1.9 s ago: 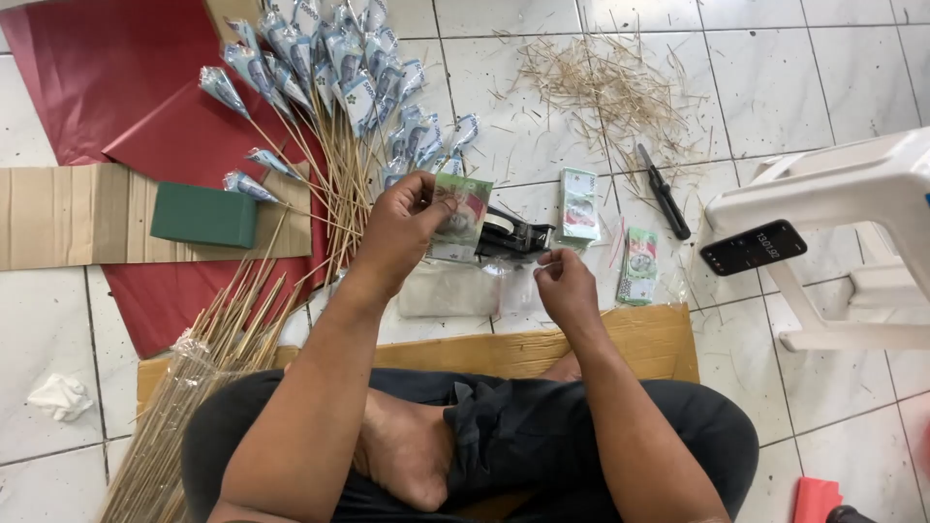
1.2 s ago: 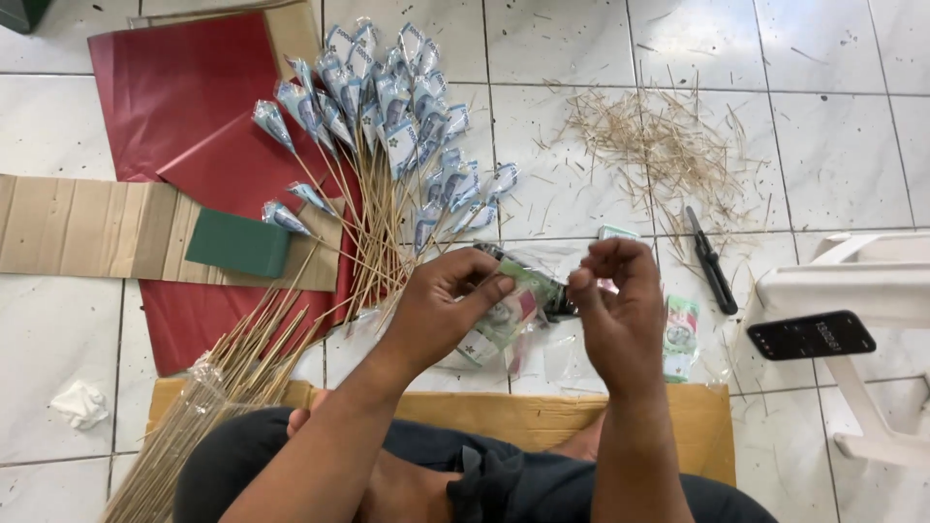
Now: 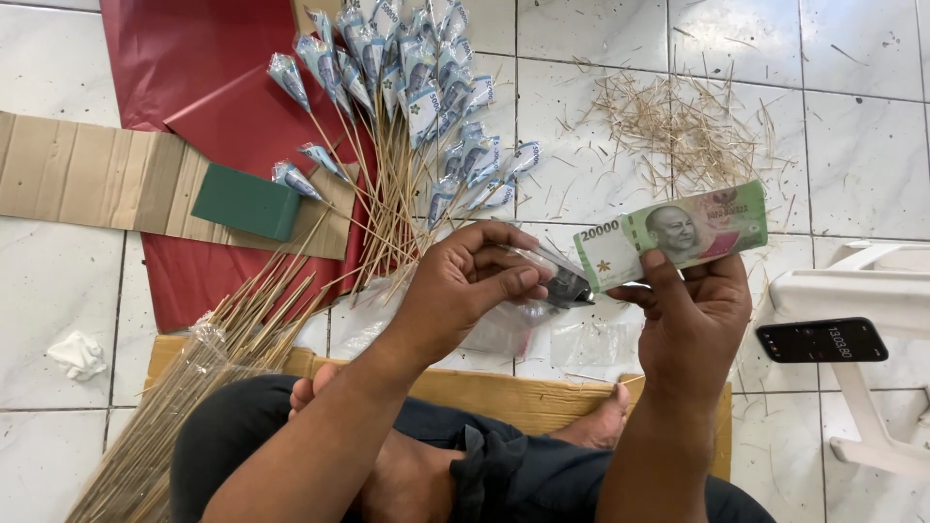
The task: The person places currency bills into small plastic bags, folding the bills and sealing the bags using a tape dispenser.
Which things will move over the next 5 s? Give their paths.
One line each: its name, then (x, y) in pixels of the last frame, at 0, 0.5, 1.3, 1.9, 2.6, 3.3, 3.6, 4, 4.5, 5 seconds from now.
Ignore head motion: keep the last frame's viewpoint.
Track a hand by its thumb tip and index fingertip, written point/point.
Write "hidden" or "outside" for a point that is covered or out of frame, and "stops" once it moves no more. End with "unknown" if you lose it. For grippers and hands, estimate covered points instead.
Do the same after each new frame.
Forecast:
green 20000 banknote: (671, 235) (716, 246) (636, 239) (622, 269) (597, 279) (568, 302) (559, 308) (551, 319) (557, 328) (584, 276)
small clear plastic bag: (535, 261) (543, 259) (557, 285) (574, 290) (571, 291) (561, 306) (554, 310) (553, 314) (557, 321) (601, 282)
left hand: (538, 275)/(535, 245) (539, 282)/(524, 265) (549, 298)/(535, 234) (541, 300)/(523, 242) (540, 300)/(524, 244) (544, 309)/(530, 253) (545, 310)/(534, 254) (543, 313)/(535, 255) (545, 324)/(544, 269) (521, 244)/(477, 193)
right hand: (654, 252)/(679, 237) (690, 262)/(712, 238) (630, 254)/(649, 251) (610, 282)/(634, 268) (602, 284)/(621, 270) (574, 321)/(585, 295) (569, 318)/(579, 308) (574, 319)/(584, 311) (569, 334)/(573, 313) (603, 292)/(610, 273)

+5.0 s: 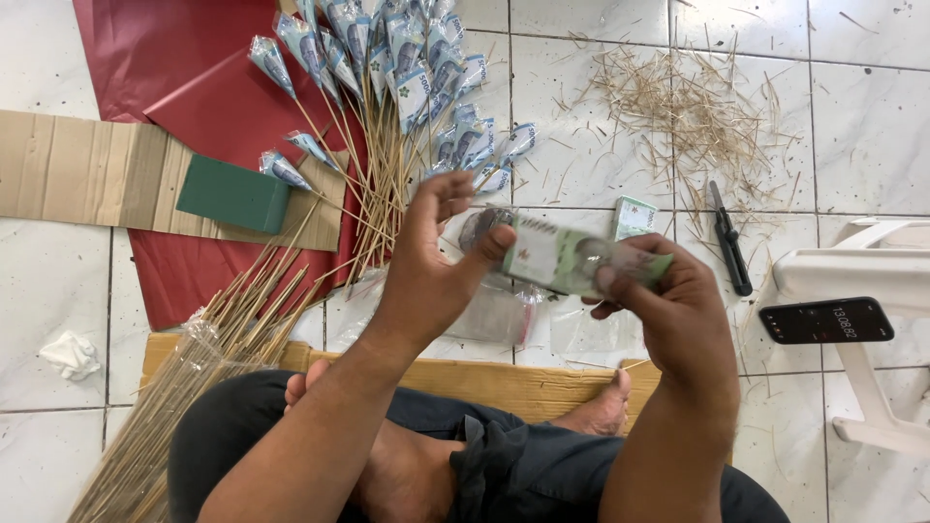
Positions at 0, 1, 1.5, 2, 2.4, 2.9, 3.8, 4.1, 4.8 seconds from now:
green 20000 banknote: (581, 261) (502, 240) (495, 244) (491, 243) (487, 236) (481, 232) (478, 228) (480, 226) (510, 305)
small clear plastic bag: (599, 267) (524, 271) (528, 271) (519, 270) (520, 265) (520, 265) (507, 252) (506, 251) (520, 304)
left hand: (513, 230)/(467, 177) (485, 236)/(503, 227) (467, 216)/(486, 191) (483, 221)/(507, 218) (469, 209)/(496, 206) (483, 216)/(506, 204) (485, 218)/(508, 209) (493, 221)/(504, 201) (508, 275)/(556, 250)
right hand: (601, 278)/(609, 258) (510, 271)/(528, 280) (517, 273)/(526, 273) (502, 277)/(513, 276) (513, 271)/(522, 274) (524, 265)/(534, 276) (533, 283)/(532, 268) (535, 272)/(539, 273) (569, 270)/(571, 262)

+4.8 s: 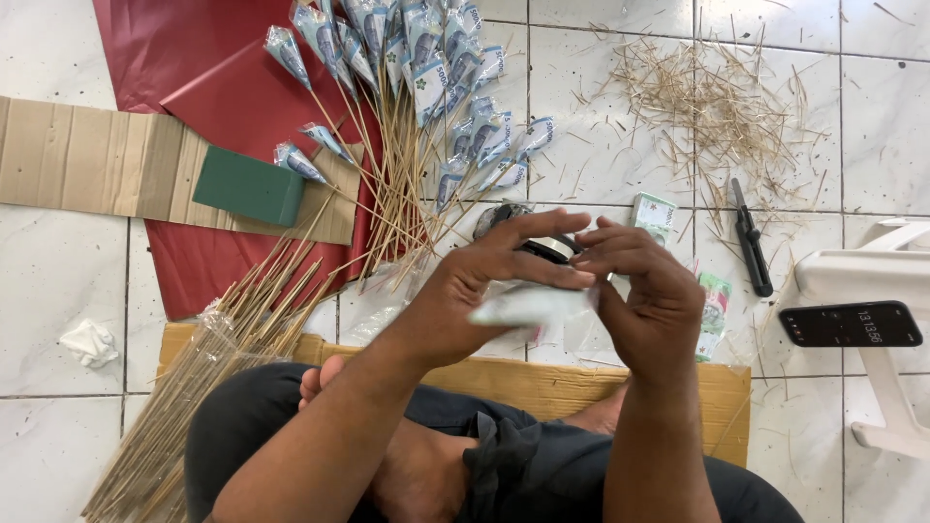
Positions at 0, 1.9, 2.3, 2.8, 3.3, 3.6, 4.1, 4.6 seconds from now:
green 20000 banknote: (530, 305) (551, 286) (552, 288) (544, 310) (546, 316) (543, 316) (527, 303) (532, 301)
small clear plastic bag: (541, 304) (558, 268) (559, 273) (546, 300) (550, 309) (546, 310) (530, 299) (535, 297)
left hand: (530, 275)/(582, 251) (535, 242)/(531, 232) (533, 249)/(529, 236) (540, 256)/(551, 247) (545, 256)/(561, 255) (546, 265)/(560, 244) (551, 262)/(548, 265) (552, 266)/(552, 266)
right hand: (591, 270)/(594, 261) outside (604, 274)/(614, 213) (584, 264)/(586, 248) (612, 267)/(589, 269) (581, 282)/(591, 247) (572, 266)/(566, 264) (576, 265)/(571, 265)

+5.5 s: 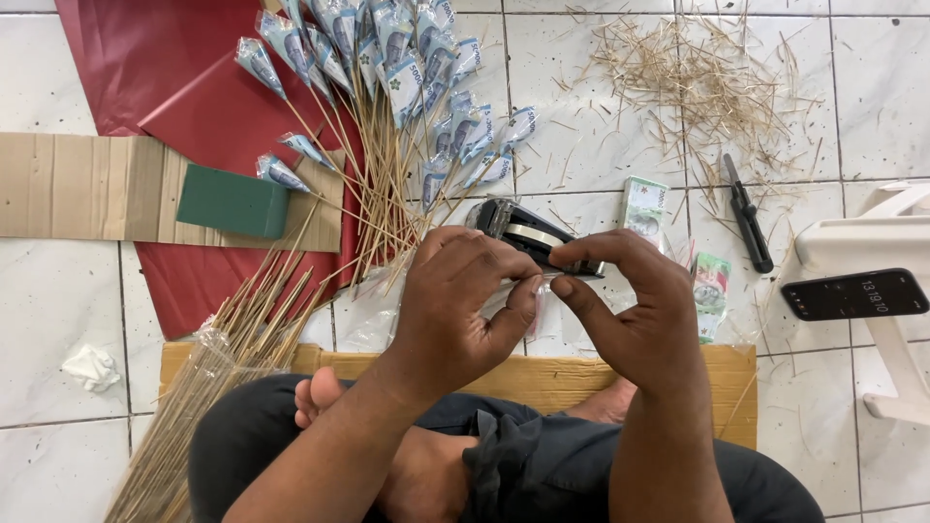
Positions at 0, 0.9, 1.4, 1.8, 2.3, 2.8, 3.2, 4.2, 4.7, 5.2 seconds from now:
green 20000 banknote: hidden (565, 275) (551, 324) (523, 317) (561, 334) (569, 350) (573, 363) (577, 374) (583, 341) (585, 347)
small clear plastic bag: (542, 291) (569, 279) (551, 319) (527, 313) (561, 327) (569, 341) (571, 357) (577, 367) (588, 335) (590, 338)
left hand: (534, 279)/(533, 279) (544, 303)/(542, 299) (502, 272)/(505, 276) (541, 279)/(536, 288) (536, 285)/(523, 302) (544, 289)/(550, 259) (540, 308)/(542, 290) (546, 362)/(569, 327) (539, 335)/(558, 287) (547, 338)/(566, 288)
right hand: (555, 276)/(563, 258) (622, 280)/(639, 280) (613, 302)/(622, 294) (586, 278)/(573, 274) (597, 280)/(603, 286) (588, 295)/(594, 303) (565, 305)/(572, 311) (575, 296)/(565, 310) (596, 263)/(589, 253) (594, 258)/(593, 259)

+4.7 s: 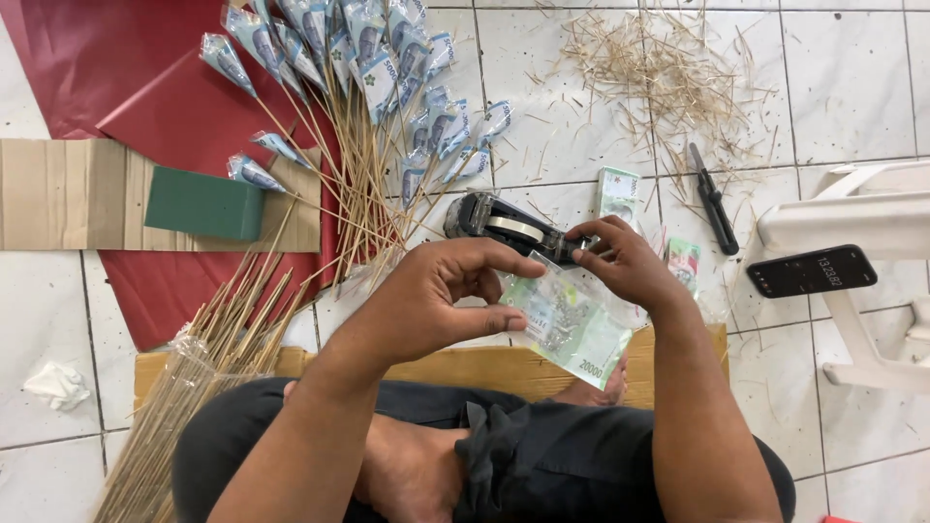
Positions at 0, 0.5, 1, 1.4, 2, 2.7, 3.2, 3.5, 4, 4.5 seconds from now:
green 20000 banknote: (568, 325) (571, 331) (556, 318) (566, 318) (539, 313) (563, 308) (558, 305) (591, 284) (650, 245) (497, 335)
small clear plastic bag: (573, 320) (574, 323) (561, 311) (570, 311) (544, 309) (563, 303) (558, 300) (541, 282) (650, 245) (501, 338)
left hand: (526, 322)/(542, 276) (533, 325)/(549, 276) (521, 321)/(539, 270) (526, 319)/(543, 274) (539, 326)/(557, 279) (543, 311)/(546, 258) (530, 272)/(529, 272) (539, 286)/(531, 286) (523, 279)/(514, 288) (560, 446)/(494, 325)
right hand: (574, 253)/(567, 243) (572, 248)/(570, 249) (595, 254)/(595, 263) (617, 231)/(618, 239) (553, 310)/(576, 290) (545, 303)/(544, 258) (544, 307)/(541, 264) (546, 278)/(554, 286) (707, 213)/(706, 218) outside/(638, 410)

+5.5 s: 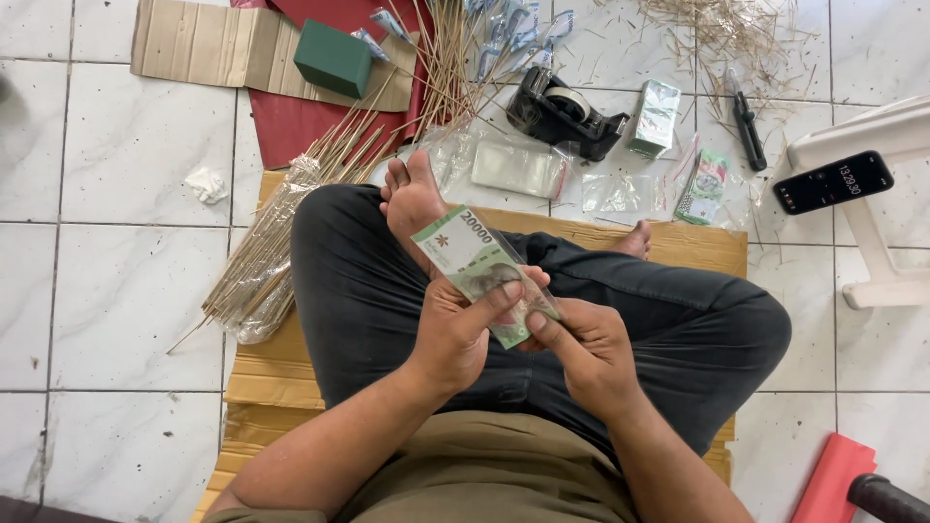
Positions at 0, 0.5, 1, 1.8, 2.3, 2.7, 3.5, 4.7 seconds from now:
green 20000 banknote: (484, 273) (516, 293) (521, 301) (530, 320) (512, 315) (519, 323) (507, 332) (529, 359)
small clear plastic bag: (488, 275) (519, 293) (524, 301) (533, 320) (515, 315) (522, 323) (510, 332) (533, 358)
left hand: (518, 282)/(526, 267) (426, 258)/(450, 220) (524, 285)/(545, 273) (551, 339)/(579, 347) (450, 256)/(482, 232) (522, 345)/(534, 355) (474, 293)/(499, 283) (520, 345)/(526, 318)
right hand: (534, 312)/(521, 340) (551, 338)/(538, 362) (548, 337)/(535, 357) (538, 354)/(524, 370) (537, 371)/(524, 392) (536, 367)/(521, 386) (532, 372)/(519, 322) (541, 365)/(545, 301)

